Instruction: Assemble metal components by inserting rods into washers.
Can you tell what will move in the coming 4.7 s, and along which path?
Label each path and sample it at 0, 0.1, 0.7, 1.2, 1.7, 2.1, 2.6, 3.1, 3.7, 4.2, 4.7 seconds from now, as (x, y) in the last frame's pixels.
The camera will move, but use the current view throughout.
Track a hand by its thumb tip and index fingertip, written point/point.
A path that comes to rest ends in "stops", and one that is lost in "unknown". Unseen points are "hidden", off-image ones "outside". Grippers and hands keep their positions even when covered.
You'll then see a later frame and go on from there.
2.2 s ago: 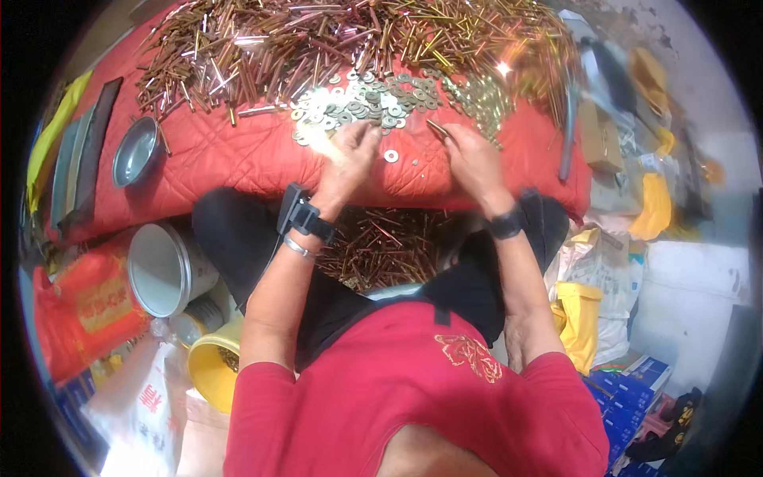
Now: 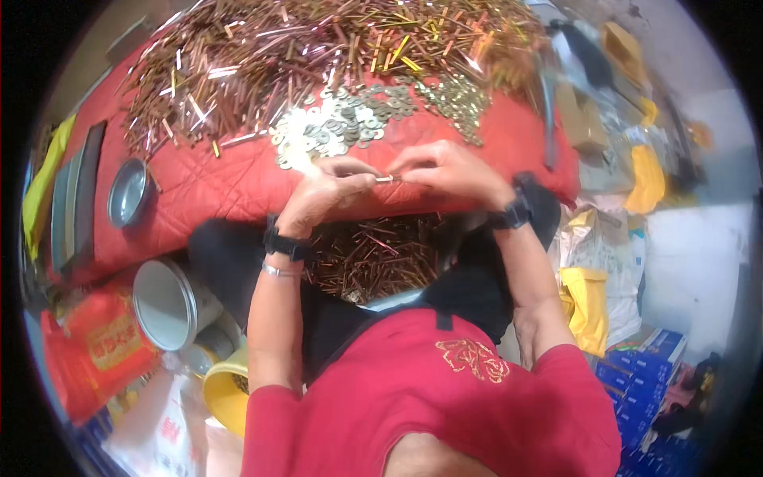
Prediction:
brass threaded rod: (391, 179) (385, 164) hidden hidden hidden hidden hidden hidden hidden hidden hidden
copper-colored metal sleeve: (379, 180) (367, 164) (331, 150) (367, 149) (371, 152) (376, 165) (389, 164) (393, 165) (392, 161) (389, 165) (384, 169)
small brass nut: hidden hidden (440, 103) (380, 133) (382, 141) (388, 157) (403, 158) (405, 161) (403, 154) (400, 160) (393, 164)
left hand: (372, 176)/(376, 173) (354, 155)/(359, 153) (320, 140)/(337, 151) (358, 153)/(364, 157) (367, 154)/(369, 159) (369, 159)/(377, 171) (382, 165)/(381, 165) (386, 168)/(383, 171) (380, 163)/(381, 172) stops
right hand: (406, 179)/(394, 175) (397, 166)/(387, 160) (435, 113)/(439, 111) (392, 137)/(384, 130) (389, 141)/(385, 133) (396, 154)/(387, 149) (404, 153)/(410, 159) (403, 151)/(409, 174) (400, 143)/(394, 112) (394, 148)/(388, 122) (389, 148)/(382, 129)

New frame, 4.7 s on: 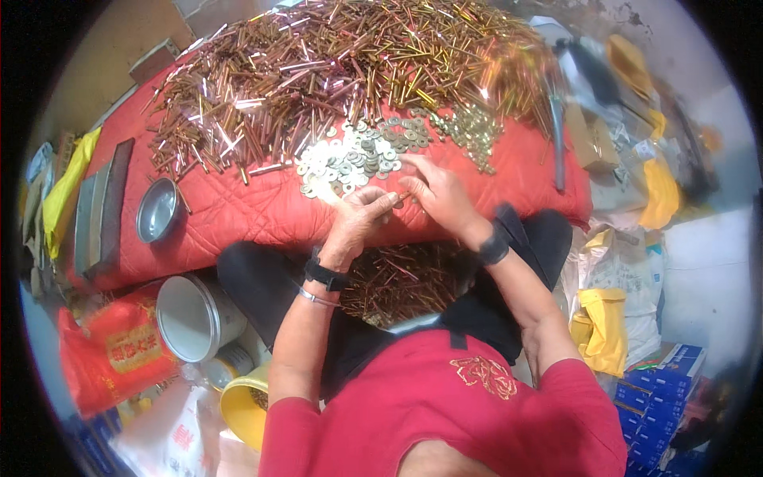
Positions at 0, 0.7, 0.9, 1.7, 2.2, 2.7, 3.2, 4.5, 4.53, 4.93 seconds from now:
copper-colored metal sleeve: (401, 198) (391, 201) (398, 216) hidden hidden hidden hidden hidden hidden hidden
bunch of copper-colored sleeves: hidden hidden hidden (340, 100) (341, 122) (324, 138) (327, 150) (364, 160) (368, 160) (336, 151)
brass threaded rod: hidden hidden hidden hidden (432, 152) (420, 153) (404, 140) (409, 144) (405, 146) (385, 165)
left hand: (395, 195)/(396, 204) (383, 202)/(385, 206) (393, 225)/(393, 218) (358, 113)/(342, 105) (342, 123)/(331, 117) (329, 137)/(335, 135) (331, 143)/(341, 136) (376, 162)/(383, 155) (379, 164)/(385, 157) (339, 148)/(352, 146)
right hand: (405, 179)/(398, 161) (397, 187)/(387, 178) (401, 200)/(390, 201) (448, 109)/(447, 108) (441, 165)/(441, 159) (429, 155)/(420, 151) (419, 150)/(409, 147) (421, 149)/(416, 140) (415, 150)/(410, 141) (389, 170)/(386, 158)

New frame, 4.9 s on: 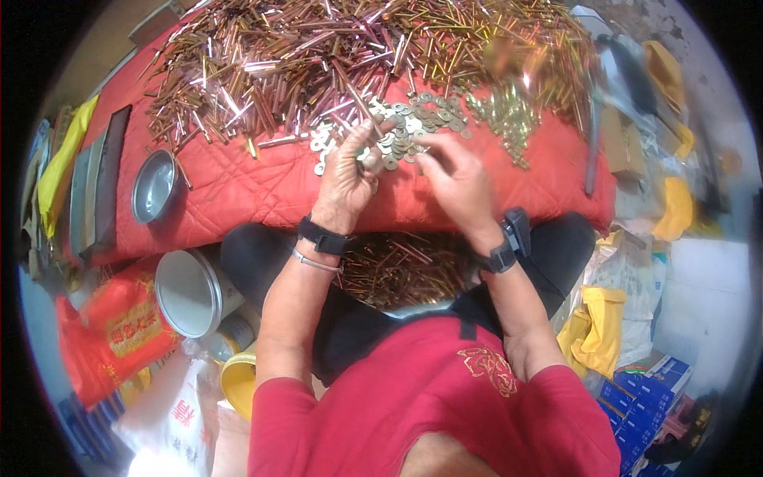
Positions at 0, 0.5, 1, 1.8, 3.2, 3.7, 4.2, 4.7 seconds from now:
bunch of copper-colored sleeves: (361, 126) (357, 125) (374, 139) (393, 146) (402, 157) (400, 157) (396, 155) (402, 162)
brass threaded rod: (417, 149) (382, 136) hidden hidden hidden hidden hidden hidden
small brass nut: hidden hidden hidden (466, 116) (464, 138) (467, 141) (462, 136) (465, 158)
left hand: (365, 124)/(378, 121) (361, 121)/(380, 120) (364, 132)/(377, 135) (411, 156)/(408, 154) (424, 174)/(424, 171) (424, 179)/(419, 177) (423, 176)/(419, 175) (424, 187)/(419, 177)
right hand: (421, 156)/(419, 141) (389, 148)/(391, 136) (395, 92)/(392, 86) (471, 128)/(469, 123) (471, 137)/(464, 130) (467, 144)/(466, 122) (470, 139)/(466, 131) (469, 151)/(470, 155)

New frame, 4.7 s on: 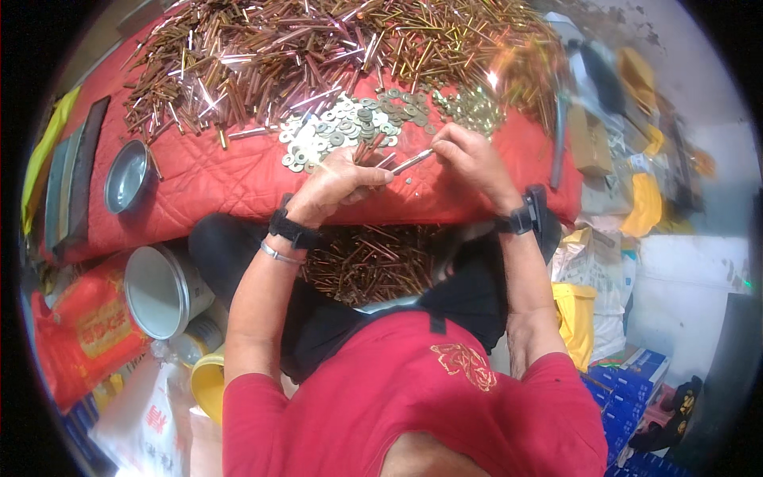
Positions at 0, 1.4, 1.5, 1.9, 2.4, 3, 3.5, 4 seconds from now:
bunch of copper-colored sleeves: (368, 154) (366, 152) (364, 149) (367, 151) (365, 152) (353, 141) (317, 114) (315, 112)
left hand: (390, 177)/(385, 169) (388, 171)/(381, 172) (388, 170)/(381, 172) (390, 170)/(382, 173) (386, 171)/(381, 170) (364, 143)/(378, 150) (336, 115)/(345, 115) (312, 97)/(327, 92)
right hand: (435, 144)/(436, 148) (426, 130)/(422, 109) (426, 131)/(423, 107) (426, 134)/(423, 112) (428, 134)/(419, 115) (422, 99)/(411, 89) (412, 71)/(418, 60) (438, 96)/(436, 92)

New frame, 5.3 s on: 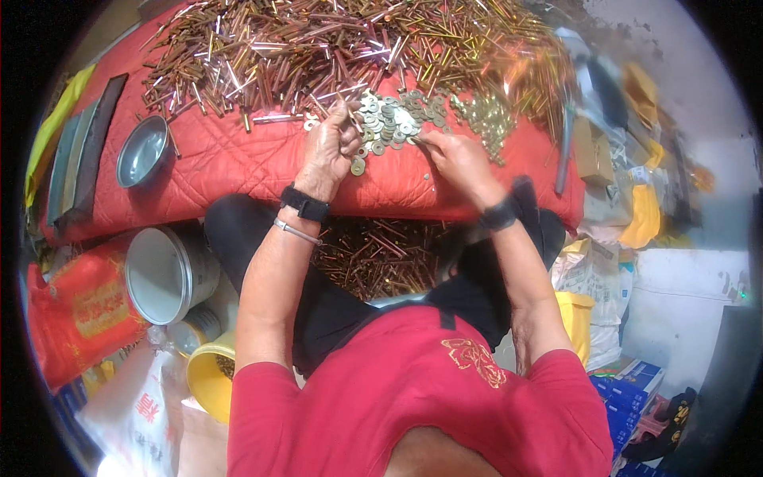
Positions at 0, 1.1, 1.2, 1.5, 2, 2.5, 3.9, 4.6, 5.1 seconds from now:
bunch of copper-colored sleeves: (340, 110) (368, 117) (368, 118) (383, 146) (371, 131) (366, 139) (383, 128) stops
brass threaded rod: (416, 140) (421, 121) (418, 122) (419, 170) hidden hidden hidden hidden hidden
small brass nut: hidden hidden hidden hidden hidden (454, 107) (426, 129) (429, 136) (429, 136)
left hand: (341, 102)/(354, 104) (381, 125)/(393, 138) (383, 126)/(394, 140) (393, 167)/(396, 173) (382, 127)/(392, 133) (370, 124)/(384, 135) (401, 137)/(403, 154) (407, 140)/(406, 158) (404, 143)/(404, 159)
right hand: (426, 147)/(426, 144) (429, 128)/(420, 114) (430, 131)/(421, 117) (434, 175)/(420, 167) (410, 111)/(400, 110) (456, 120)/(458, 117) (427, 133)/(423, 125) (431, 125)/(425, 123) (429, 124)/(427, 101)

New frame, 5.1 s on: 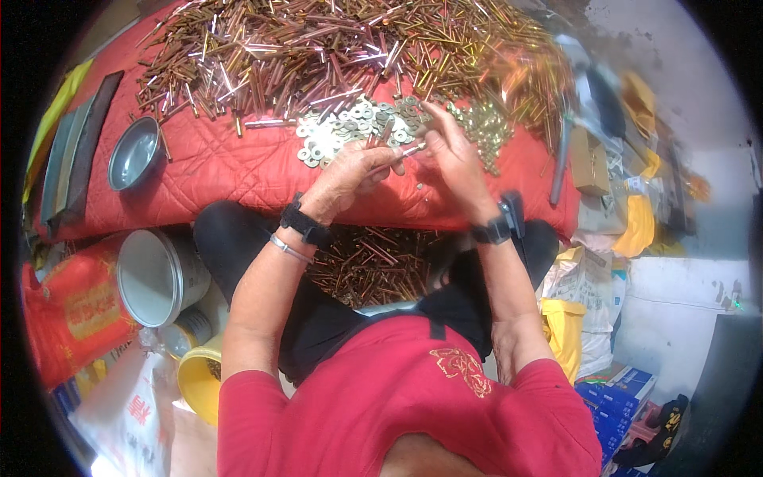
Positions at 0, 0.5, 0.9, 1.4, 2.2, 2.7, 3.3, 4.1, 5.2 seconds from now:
bunch of copper-colored sleeves: (381, 137) (382, 140) (384, 145) (382, 143) (364, 138) (364, 131) (362, 130) (363, 135) (366, 140)
small brass nut: (423, 145) (421, 151) (419, 158) (414, 159) hidden hidden hidden hidden hidden
brass threaded rod: hidden hidden hidden hidden hidden (424, 90) (449, 137) (442, 140) (395, 149)
left hand: (398, 152)/(397, 168) (398, 155)/(398, 172) (400, 157)/(399, 175) (396, 157)/(395, 175) (383, 141)/(387, 147) (370, 133)/(383, 147) (372, 127)/(384, 136) (366, 126)/(377, 126) (376, 140)/(380, 138)
right hand: (424, 133)/(423, 109) (422, 139)/(421, 111) (417, 143)/(416, 114) (411, 149)/(408, 127) (448, 80)/(442, 63) (432, 94)/(426, 88) (462, 133)/(467, 129) (452, 140)/(448, 138) (405, 130)/(405, 118)

